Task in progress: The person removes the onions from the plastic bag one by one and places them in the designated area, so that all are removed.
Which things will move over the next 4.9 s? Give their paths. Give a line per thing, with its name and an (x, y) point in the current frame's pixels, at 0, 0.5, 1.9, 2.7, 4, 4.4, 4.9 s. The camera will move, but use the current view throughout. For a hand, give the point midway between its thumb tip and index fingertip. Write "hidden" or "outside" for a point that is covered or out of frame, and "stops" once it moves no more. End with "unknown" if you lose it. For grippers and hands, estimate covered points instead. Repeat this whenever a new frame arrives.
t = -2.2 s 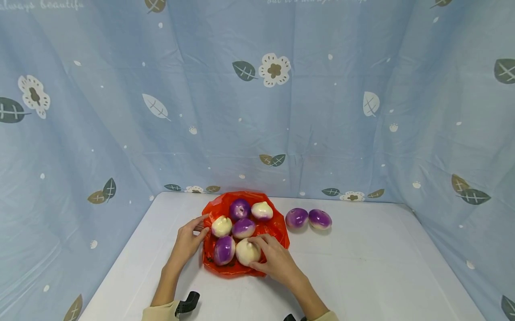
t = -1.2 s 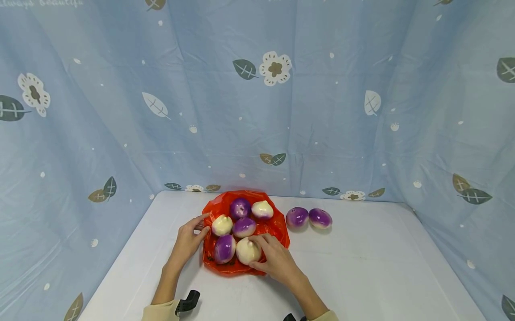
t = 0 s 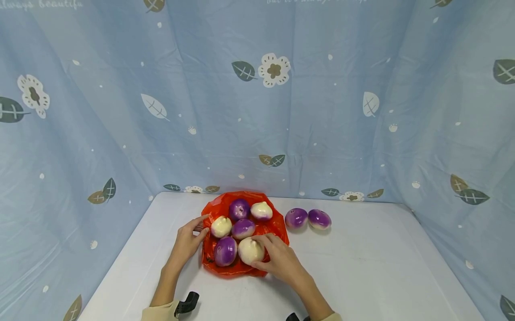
white onion: (250, 251) (254, 247) (275, 241) (290, 232) (311, 227) (320, 225) (333, 223)
right hand: (250, 255) (252, 252) (274, 244) (291, 237) (313, 232) (323, 230) (335, 227)

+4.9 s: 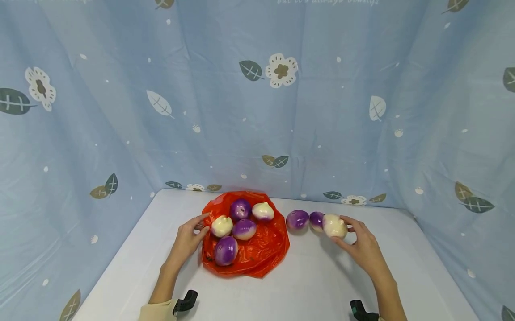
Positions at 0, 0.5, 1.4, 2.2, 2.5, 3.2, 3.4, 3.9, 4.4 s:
white onion: (335, 226) (340, 224) (347, 229) stops
right hand: (337, 231) (343, 229) (351, 232) (350, 230) (347, 229) (348, 230) (349, 231) (347, 230) (334, 231)

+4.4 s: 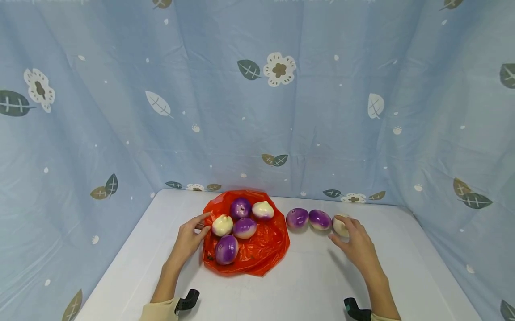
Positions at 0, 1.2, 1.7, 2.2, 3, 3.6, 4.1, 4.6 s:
right hand: (334, 229) (301, 236) (288, 240) (275, 244) (254, 252) (233, 256) (227, 255) (224, 254)

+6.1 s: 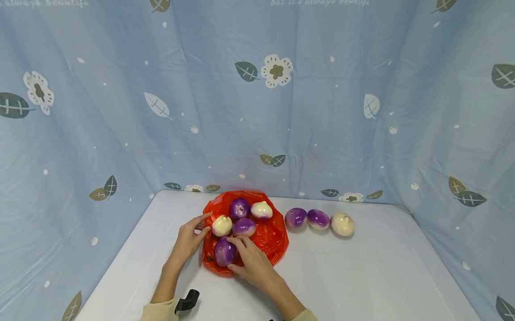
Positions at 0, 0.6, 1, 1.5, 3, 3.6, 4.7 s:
purple onion: (226, 251) (231, 252) (237, 249) (247, 245) (304, 220) (328, 217) (362, 216)
right hand: (224, 255) (229, 256) (237, 253) (248, 249) (307, 226) (333, 224) (368, 223)

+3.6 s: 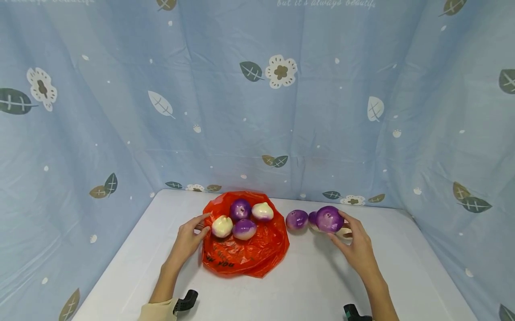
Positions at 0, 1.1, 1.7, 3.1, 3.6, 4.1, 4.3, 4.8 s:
purple onion: (330, 219) (364, 220) (369, 223) (371, 232) stops
right hand: (334, 227) (370, 227) (375, 229) (377, 238) stops

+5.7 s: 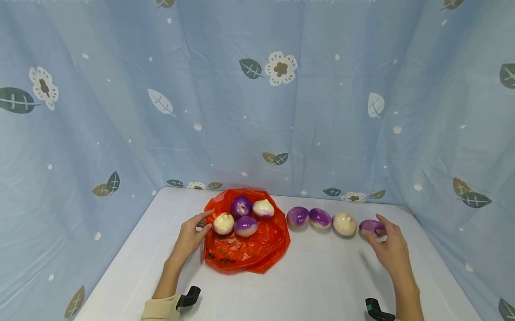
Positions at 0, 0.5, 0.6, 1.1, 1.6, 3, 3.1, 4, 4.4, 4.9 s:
right hand: (372, 226) (335, 226) (327, 228) (289, 232) (265, 229) (245, 229) stops

